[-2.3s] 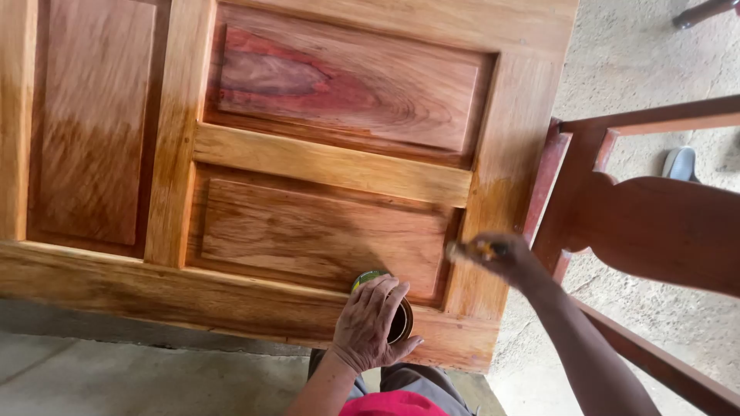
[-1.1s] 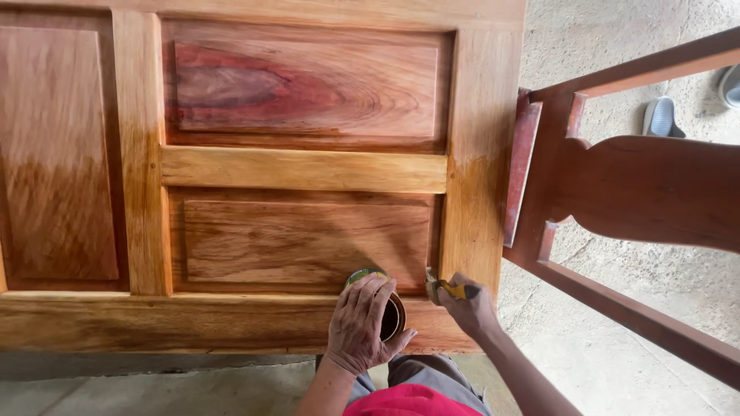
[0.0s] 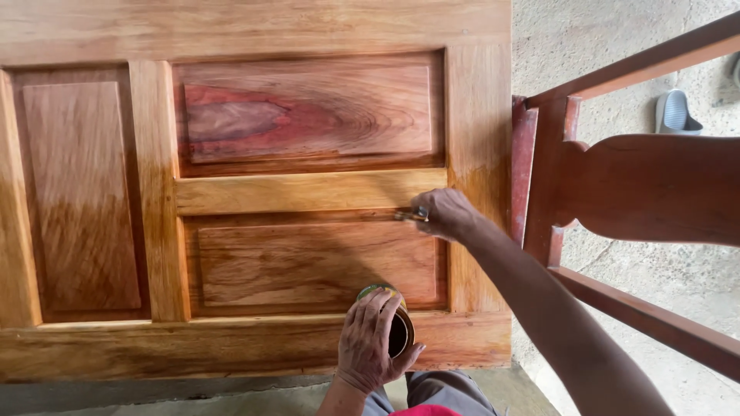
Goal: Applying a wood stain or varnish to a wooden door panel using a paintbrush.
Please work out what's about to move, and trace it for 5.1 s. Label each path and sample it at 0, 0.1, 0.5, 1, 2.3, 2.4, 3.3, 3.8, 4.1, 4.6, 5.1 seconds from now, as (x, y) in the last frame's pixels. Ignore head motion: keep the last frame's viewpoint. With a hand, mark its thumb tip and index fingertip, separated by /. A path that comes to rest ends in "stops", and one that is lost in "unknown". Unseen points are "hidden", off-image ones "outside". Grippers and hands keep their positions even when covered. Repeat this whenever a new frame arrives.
green and yellow varnish can: (387, 322) (385, 322) (390, 345) (397, 363) (361, 388) (356, 391) (307, 413) outside outside (222, 412) (209, 412)
paintbrush with yellow handle: (414, 214) (428, 200) (466, 273) (442, 183) outside outside (393, 349) (395, 405) (406, 398) (437, 370) outside
left hand: (422, 342)/(396, 295) (419, 342)/(393, 296) (426, 365)/(394, 319) (438, 382)/(394, 334) (382, 415)/(359, 361) outside/(356, 365) outside/(323, 371) outside/(287, 396) outside/(231, 395) outside/(198, 384) outside/(189, 382)
right hand: (413, 220)/(418, 214) (438, 215)/(435, 215) (460, 277)/(447, 260) (434, 190)/(444, 183) outside outside (382, 345)/(386, 344) (381, 400)/(385, 407) (395, 391)/(402, 400) (433, 357)/(430, 368) outside

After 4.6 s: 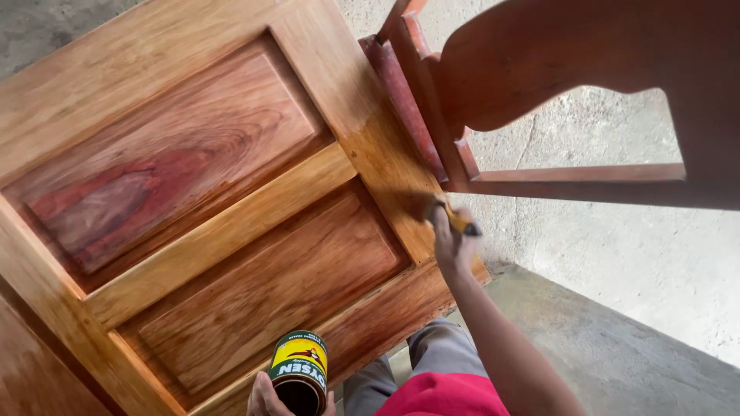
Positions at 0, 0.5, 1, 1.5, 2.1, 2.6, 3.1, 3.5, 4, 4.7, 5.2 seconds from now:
green and yellow varnish can: (299, 372) (285, 384) (275, 344) (254, 320) (228, 311) (209, 304) (206, 301) (197, 305) (202, 313) (176, 320) (184, 327)
paintbrush with yellow handle: (451, 216) (481, 286) (419, 109) (383, 106) (353, 118) (294, 129) (311, 122) (313, 124) (287, 190) (364, 211) (344, 171)
left hand: (324, 388)/(262, 376) (319, 390)/(248, 385) (316, 351)/(231, 356) (295, 318)/(219, 333) (270, 304)/(196, 323) (257, 295)/(178, 312) (253, 293)/(179, 305) (246, 295)/(168, 309) (239, 304)/(174, 320) (213, 322)/(126, 344) (219, 322)/(139, 355)
right hand: (441, 209)/(445, 219) (465, 273)/(468, 277) (403, 100)/(409, 101) (367, 98)/(372, 99) (342, 132)/(354, 130) (296, 147)/(302, 129) (316, 147)/(327, 137) (322, 149)/(324, 139) (281, 200)/(286, 200) (368, 223)/(356, 213) (343, 178)/(336, 170)

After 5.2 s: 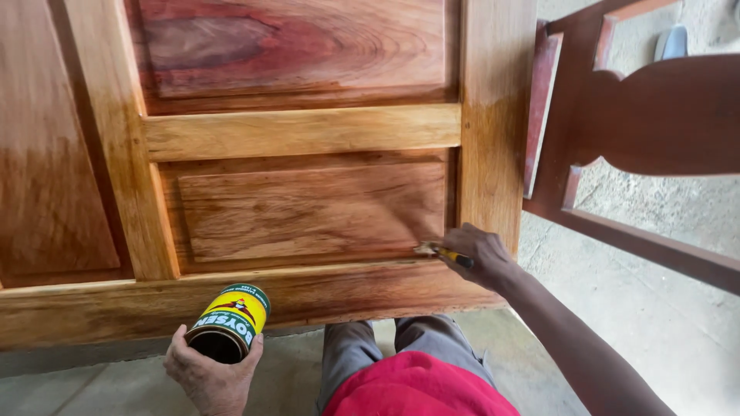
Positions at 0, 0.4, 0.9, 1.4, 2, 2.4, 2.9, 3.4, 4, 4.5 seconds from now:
green and yellow varnish can: (229, 325) (215, 362) (227, 375) (229, 393) (235, 402) (224, 404) (214, 403) (206, 405) (217, 404) (224, 402)
paintbrush with yellow handle: (444, 253) (438, 215) (453, 214) (452, 288) (358, 310) (459, 286) (303, 302) (334, 316) (356, 276) (233, 312)
left hand: (257, 339)/(181, 328) (248, 373)/(171, 370) (259, 382)/(184, 379) (261, 399)/(186, 396) (268, 406)/(193, 403) (258, 408)/(182, 409) (250, 404)/(175, 404) (241, 406)/(173, 405) (254, 402)/(189, 404) (262, 403)/(200, 404)
right hand: (441, 259)/(437, 250) (423, 213)/(433, 214) (436, 227)/(443, 230) (444, 290)/(454, 285) (346, 313)/(357, 300) (436, 282)/(448, 278) (286, 309)/(297, 299) (322, 312)/(330, 307) (340, 273)/(349, 272) (222, 319)/(229, 315)

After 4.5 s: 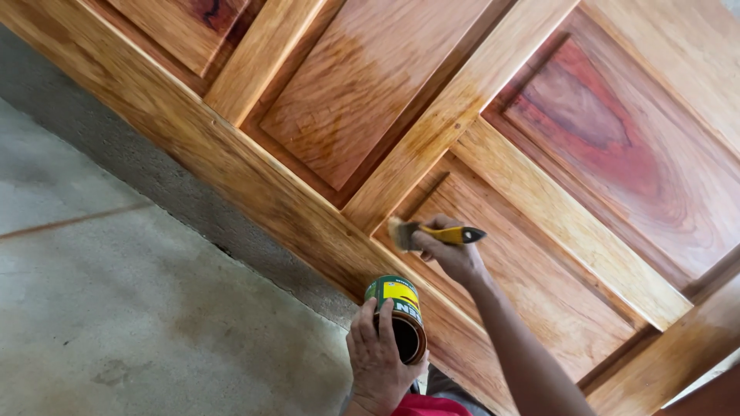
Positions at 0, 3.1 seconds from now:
paintbrush with yellow handle: (435, 235) outside
right hand: (420, 229)/(424, 230) outside

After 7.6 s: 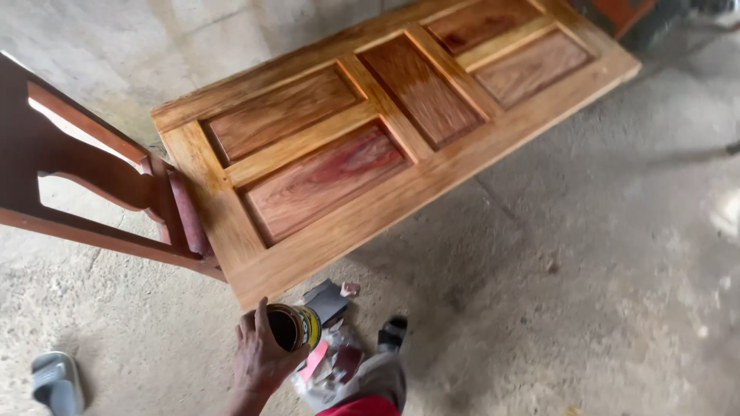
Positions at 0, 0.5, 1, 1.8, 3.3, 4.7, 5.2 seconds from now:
green and yellow varnish can: (291, 328) (366, 227) (370, 149) (336, 155) (338, 164) (347, 161) (346, 162)
paintbrush with yellow handle: hidden hidden (507, 196) (360, 113) (394, 98) (343, 143) (355, 149)
left hand: (308, 349)/(261, 295) (380, 242)/(339, 201) (384, 158)/(348, 135) (347, 158)/(314, 126) (351, 170)/(311, 142) (361, 173)/(330, 146) (360, 171)/(329, 146)

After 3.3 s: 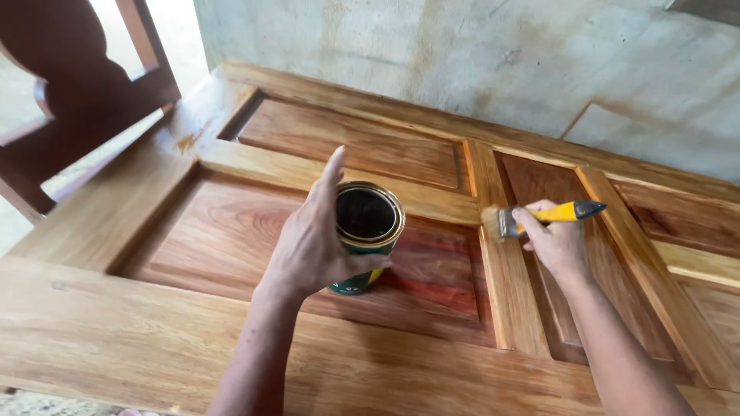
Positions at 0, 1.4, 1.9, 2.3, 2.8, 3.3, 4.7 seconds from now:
green and yellow varnish can: (365, 236) (385, 243) (383, 242) (386, 242) (381, 239) (366, 240) (352, 227)
paintbrush with yellow handle: (541, 216) (405, 217) (419, 222) (441, 183) (471, 190) (568, 224) (592, 325)
left hand: (383, 269)/(340, 152) (399, 289)/(374, 191) (400, 282)/(371, 188) (398, 280)/(376, 191) (400, 276)/(379, 189) (388, 258)/(350, 183) (371, 253)/(335, 181)
right hand: (518, 212)/(521, 214) (390, 242)/(395, 227) (392, 260)/(392, 238) (414, 197)/(430, 211) (447, 192)/(456, 206) (553, 219)/(551, 218) (564, 338)/(561, 328)

